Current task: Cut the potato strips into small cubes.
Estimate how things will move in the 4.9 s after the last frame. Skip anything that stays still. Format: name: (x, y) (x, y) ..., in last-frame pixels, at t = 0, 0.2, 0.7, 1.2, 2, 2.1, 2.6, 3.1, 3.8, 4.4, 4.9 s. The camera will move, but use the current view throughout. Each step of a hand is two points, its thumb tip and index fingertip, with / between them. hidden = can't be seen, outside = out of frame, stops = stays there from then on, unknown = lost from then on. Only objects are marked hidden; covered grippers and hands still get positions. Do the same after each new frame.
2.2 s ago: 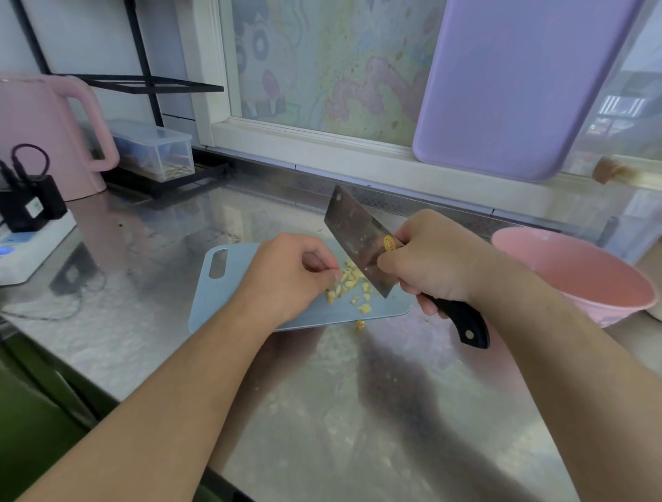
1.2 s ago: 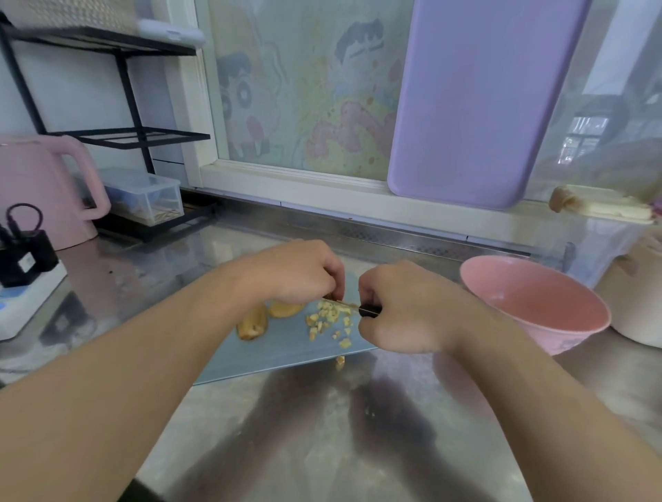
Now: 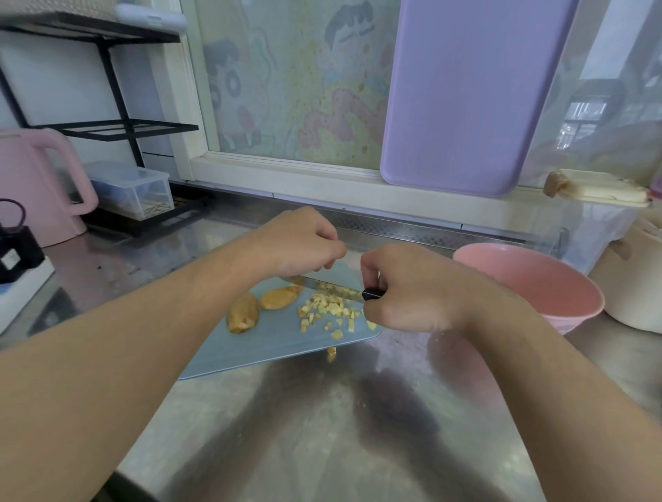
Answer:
cleaver with black handle: (350, 293) (351, 295) (359, 290) (358, 284) (364, 287) (367, 290) (356, 284) (354, 287) (352, 289) (352, 299) (361, 286)
left hand: (340, 249)/(331, 268) (335, 262)/(329, 287) (351, 240)/(348, 276) (342, 254)/(339, 272) (365, 272)/(355, 286) (372, 278)/(370, 287) (365, 265)/(339, 283) (340, 258)/(337, 290) (330, 265)/(358, 270) (352, 278)/(354, 277) (324, 262)/(330, 257)
right hand: (376, 302)/(377, 296) (376, 304)/(376, 297) (385, 295)/(389, 292) (379, 290)/(391, 289) (377, 293)/(380, 294) (374, 293)/(379, 297) (376, 291)/(389, 293) (374, 290)/(389, 291) (390, 308)/(387, 288) (388, 314)/(388, 300) (398, 303)/(400, 288)

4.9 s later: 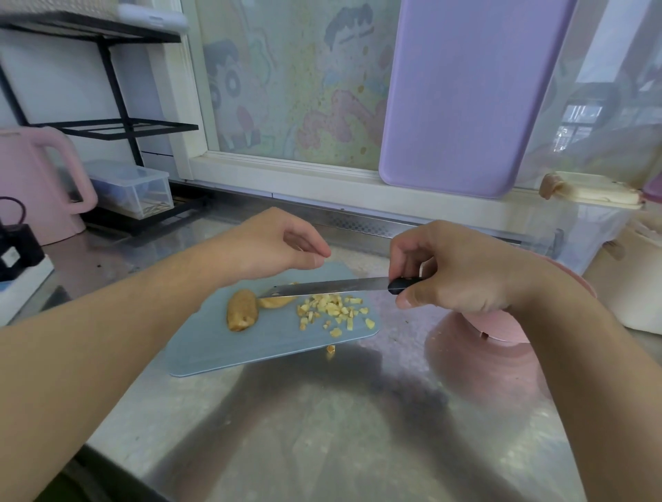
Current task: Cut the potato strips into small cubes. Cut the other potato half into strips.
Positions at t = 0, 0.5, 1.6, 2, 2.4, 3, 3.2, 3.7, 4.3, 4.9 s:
cleaver with black handle: (360, 285) (379, 294) (385, 261) (390, 251) (377, 269) (382, 270) (390, 276) (397, 294) (396, 292) (392, 304)
left hand: (324, 261)/(330, 256) (329, 292)/(322, 295) (345, 345)/(344, 344) (336, 301)/(341, 298) (328, 284)/(333, 292) (338, 300)/(339, 300) (327, 293)/(336, 291) (284, 295)/(312, 280) (291, 301)/(305, 297) (308, 314)/(301, 318)
right hand: (396, 301)/(398, 286) (420, 307)/(420, 291) (410, 260)/(422, 273) (411, 260)/(414, 276) (402, 287)/(403, 305) (404, 287)/(405, 304) (412, 287)/(412, 306) (422, 297)/(424, 321) (436, 315)/(425, 326) (421, 323)/(410, 334)

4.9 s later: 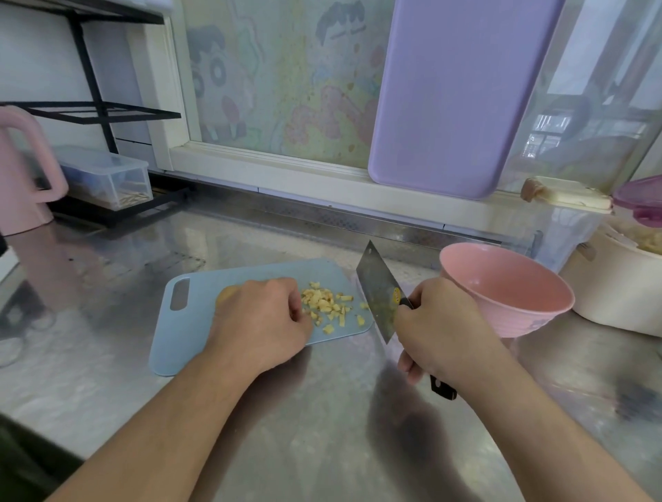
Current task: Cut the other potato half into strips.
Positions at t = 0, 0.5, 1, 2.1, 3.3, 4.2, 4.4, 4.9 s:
cleaver with black handle: (388, 300) (365, 294) (363, 294) (324, 318) (338, 301) (348, 294) (338, 300) (335, 313)
flat-cut potato half: hidden hidden hidden (262, 282) (269, 281) (277, 307) (257, 309) (269, 311)
pile of diced potato: (327, 305) (327, 308) (325, 308) hidden (314, 310) stops
left hand: (302, 311)/(295, 315) (314, 301)/(317, 306) (299, 296)/(304, 298) (257, 275)/(253, 276) (270, 277)/(267, 266) (282, 304)/(269, 283) (264, 307)/(253, 284) (275, 308)/(270, 316)
right hand: (416, 319)/(405, 330) (395, 308)/(385, 324) (391, 308)/(385, 325) (347, 330)/(349, 352) (370, 317)/(371, 338) (372, 306)/(378, 330) (367, 311)/(368, 330) (359, 324)/(362, 348)

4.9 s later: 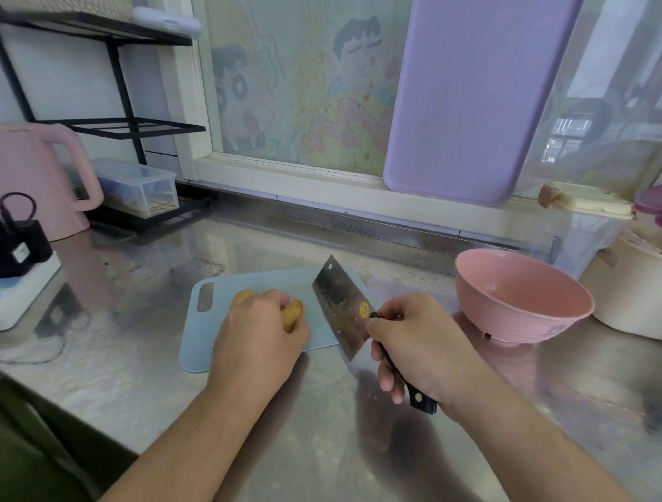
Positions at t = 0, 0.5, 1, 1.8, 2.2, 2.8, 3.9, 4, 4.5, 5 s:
cleaver with black handle: (353, 316) (342, 319) (339, 320) (341, 316) (339, 318) (335, 296) (321, 313) (320, 315) (310, 297) (320, 316)
flat-cut potato half: (291, 313) (301, 322) (301, 321) (299, 318) (304, 322) (306, 323) stops
left hand: (295, 311)/(290, 318) (285, 309)/(295, 295) (307, 324)/(310, 292) (312, 325)/(304, 291) (295, 304)/(298, 293) (298, 308)/(304, 298) (304, 312)/(304, 314) (304, 312)/(305, 315) (304, 318)/(306, 318) (299, 311)/(304, 313)
right hand: (376, 327)/(379, 350) (368, 330)/(367, 347) (366, 330)/(366, 348) (368, 328)/(366, 343) (362, 329)/(355, 342) (345, 289)/(353, 313) (332, 313)/(348, 327) (333, 323)/(351, 335) (316, 307)/(329, 317) (331, 310)/(342, 324)

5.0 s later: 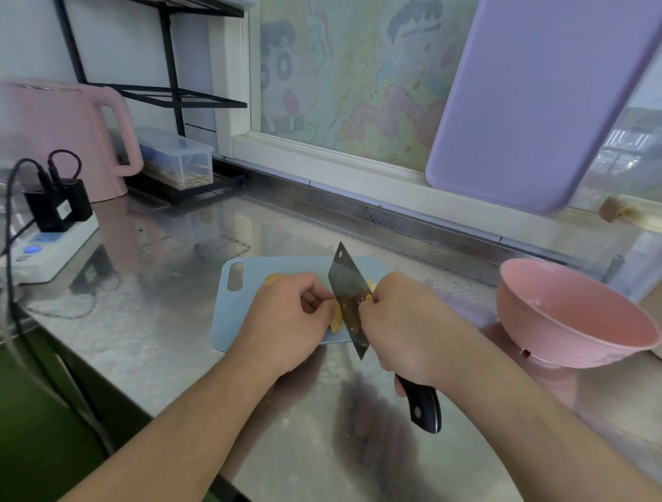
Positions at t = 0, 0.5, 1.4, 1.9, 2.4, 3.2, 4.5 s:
cleaver with black handle: (355, 308) (352, 302) (345, 303) (351, 298) (347, 299) stops
right hand: (366, 304)/(379, 320) (363, 302)/(378, 317) (372, 319)/(374, 331) (361, 297)/(364, 314) (361, 304)/(373, 321) (362, 335)/(375, 355) (369, 324)/(420, 286)

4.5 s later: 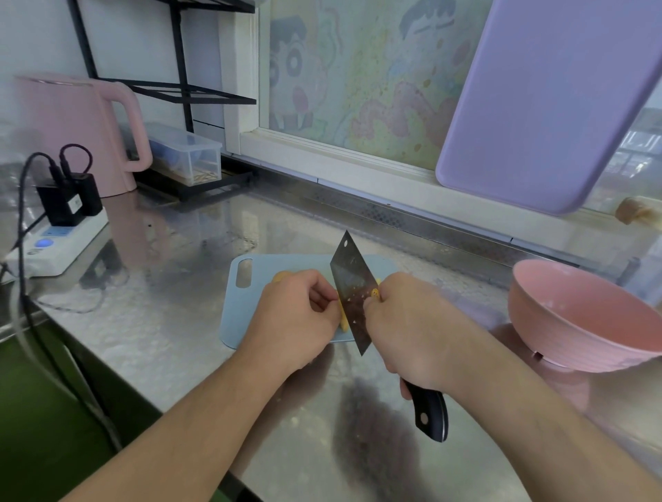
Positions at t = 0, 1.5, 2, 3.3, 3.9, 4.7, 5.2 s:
cleaver with black handle: (356, 298) (344, 277) (359, 299) (380, 289) (358, 308) (351, 315) (359, 309)
flat-cut potato half: (343, 319) hidden (349, 318) (358, 305) (358, 305) (344, 304) (343, 302)
left hand: (334, 303)/(339, 301) (338, 305)/(340, 308) (335, 298)/(341, 299) (336, 300)/(343, 298) (325, 246)/(343, 247) (355, 313)/(352, 303) (357, 304)/(354, 292)
right hand: (380, 323)/(433, 286) (366, 314)/(364, 329) (370, 298)/(382, 326) (394, 286)/(401, 319) (358, 316)/(377, 322) (349, 323)/(365, 320) (359, 312)/(375, 315)

